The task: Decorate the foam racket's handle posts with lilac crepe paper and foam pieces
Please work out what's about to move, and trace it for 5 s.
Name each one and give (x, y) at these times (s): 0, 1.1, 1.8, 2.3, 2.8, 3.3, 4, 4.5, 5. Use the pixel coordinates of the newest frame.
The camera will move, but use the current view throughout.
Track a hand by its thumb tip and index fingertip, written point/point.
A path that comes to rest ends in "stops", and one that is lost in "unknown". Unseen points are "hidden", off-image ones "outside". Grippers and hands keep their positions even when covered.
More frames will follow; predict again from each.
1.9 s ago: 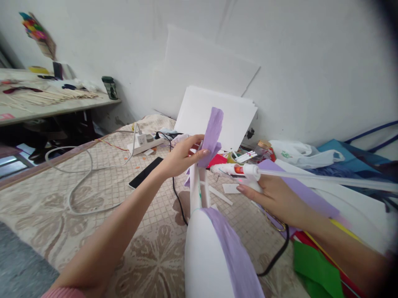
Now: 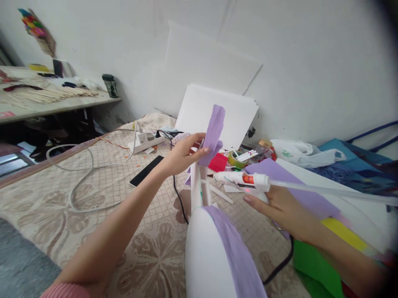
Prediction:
white hot glue gun: (252, 180) (247, 188) (248, 189) (254, 187) stops
lilac crepe paper strip: (213, 134) (210, 133) (209, 135) (210, 135) (213, 153) (215, 183) (210, 194) (206, 192) (209, 194)
left hand: (209, 149)/(211, 144) (210, 149)/(212, 140) (210, 150)/(213, 139) (211, 149)/(213, 141) (209, 149)/(212, 138) (209, 151)/(212, 138) (209, 151)/(213, 139) (210, 152)/(213, 139) (205, 160)/(212, 138)
right hand: (242, 196)/(244, 202) (229, 191)/(231, 194) (234, 207)/(239, 191) (220, 232)/(221, 206) (228, 200)/(230, 183) (217, 177)/(207, 175) (212, 190)/(205, 188) (211, 191)/(204, 190) (214, 188)/(206, 189)

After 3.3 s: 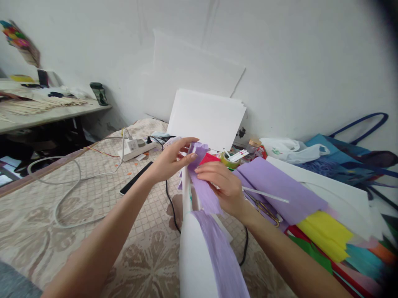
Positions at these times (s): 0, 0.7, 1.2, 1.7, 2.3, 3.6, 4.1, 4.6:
lilac crepe paper strip: (203, 187) (199, 198) stops
left hand: (196, 155)/(200, 142) (196, 155)/(200, 143) (197, 156)/(200, 143) (194, 164)/(199, 142) stops
right hand: (204, 181)/(194, 180) (201, 194)/(193, 192) (200, 195)/(193, 195) (203, 192)/(195, 194) (204, 192)/(197, 196) (208, 185)/(195, 183) (206, 186)/(196, 183) (204, 183)/(197, 183)

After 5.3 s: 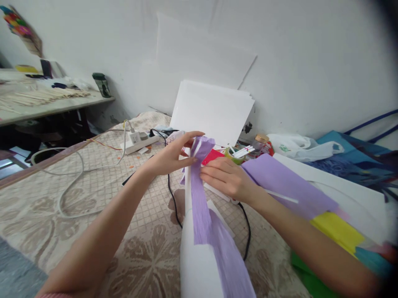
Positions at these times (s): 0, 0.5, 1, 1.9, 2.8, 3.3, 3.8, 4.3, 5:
white foam rectangle: (221, 219) (221, 219) (221, 219) (221, 219) (218, 209) (213, 176) (207, 176) (216, 174) (208, 182)
left hand: (196, 160)/(205, 136) (196, 160)/(205, 137) (195, 166)/(205, 137) (194, 173)/(206, 136) (193, 173)/(205, 136) (194, 175)/(205, 135) (188, 178)/(206, 136) (189, 174)/(206, 137) (188, 174)/(207, 138)
right hand: (207, 178)/(201, 179) (209, 179)/(202, 180) (209, 182)/(201, 181) (215, 174)/(202, 166) (219, 217)/(216, 198) (221, 189)/(211, 172) (215, 187)/(203, 172) (231, 180)/(216, 170) (221, 192)/(207, 178)

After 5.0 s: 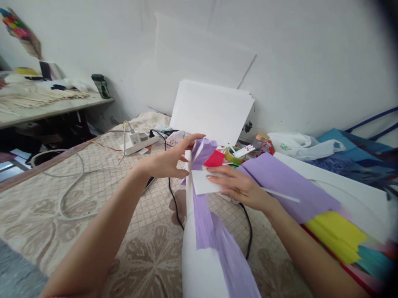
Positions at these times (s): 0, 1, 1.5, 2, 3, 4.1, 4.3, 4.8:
white foam racket with lilac trim: (201, 230) (201, 230) (203, 228) (202, 228) (202, 227) (188, 224) stops
lilac crepe paper strip: (200, 200) (199, 198) (199, 194) (197, 195) (196, 195) (186, 190) stops
white foam rectangle: (208, 182) (219, 184) (223, 174) (212, 175) (219, 181) (222, 166) (221, 170) (224, 170)
left hand: (188, 174)/(206, 138) (189, 172)/(207, 137) (199, 158)/(207, 137) (198, 156)/(206, 137) (198, 155)/(205, 137) (197, 168)/(201, 134) (197, 160)/(203, 133) (196, 157)/(202, 134)
right hand: (222, 192)/(207, 179) (236, 191)/(219, 180) (237, 183)/(221, 172) (221, 182)/(206, 171) (235, 186)/(216, 176) (235, 172)/(219, 164) (233, 175)/(218, 166) (231, 168)/(217, 166)

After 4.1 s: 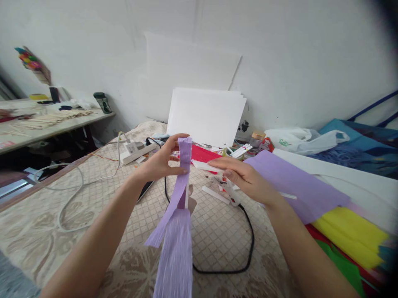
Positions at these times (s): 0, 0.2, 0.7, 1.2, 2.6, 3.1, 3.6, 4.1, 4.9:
white hot glue gun: (228, 187) (228, 187) (228, 187) (228, 187) (237, 185) stops
white foam rectangle: (208, 167) (207, 171) (214, 171) (207, 218) (211, 221) stops
narrow white foam strip: (215, 195) (215, 195) (215, 195) (215, 195) (215, 195) (208, 205) (205, 203) (203, 183) (194, 176)
left hand: (187, 171)/(189, 137) (185, 163)/(190, 136) (184, 161)/(189, 136) (184, 160)/(188, 138) (186, 159)/(190, 138) (185, 159)/(189, 137) stops
right hand: (223, 172)/(208, 165) (221, 175)/(206, 167) (220, 168)/(209, 167) (214, 229)/(207, 211) (239, 207)/(234, 210) (217, 213)/(215, 213) (212, 206)/(207, 204) (204, 185)/(202, 191) (193, 177)/(195, 181)

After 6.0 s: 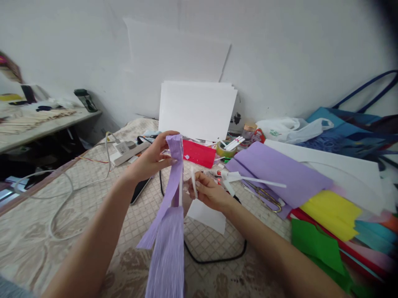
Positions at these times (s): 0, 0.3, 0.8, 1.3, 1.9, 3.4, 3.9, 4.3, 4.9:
white foam racket with lilac trim: (172, 227) (170, 227) (170, 226) (170, 227) (171, 228) (175, 230) (177, 229) (179, 227) (183, 228)
lilac crepe paper strip: (171, 192) (170, 192) (170, 191) (169, 192) (170, 191) (172, 189) (171, 187) (185, 153) (184, 149)
narrow white foam strip: (194, 183) (193, 185) (191, 180) (189, 178) (192, 188) (208, 202) (205, 202) stops
left hand: (177, 161)/(179, 136) (177, 160)/(179, 136) (177, 160)/(179, 136) (177, 160)/(178, 136) (177, 160)/(179, 136) (177, 162)/(180, 134) (176, 161)/(179, 132) (175, 156)/(175, 137) (176, 161)/(175, 160)
right hand: (195, 183)/(193, 184) (193, 182)/(192, 182) (193, 180)/(191, 181) (192, 177)/(192, 182) (196, 188)/(195, 193) (209, 199)/(206, 202) (176, 191)/(171, 195) (184, 163)/(186, 166) (186, 155)/(189, 161)

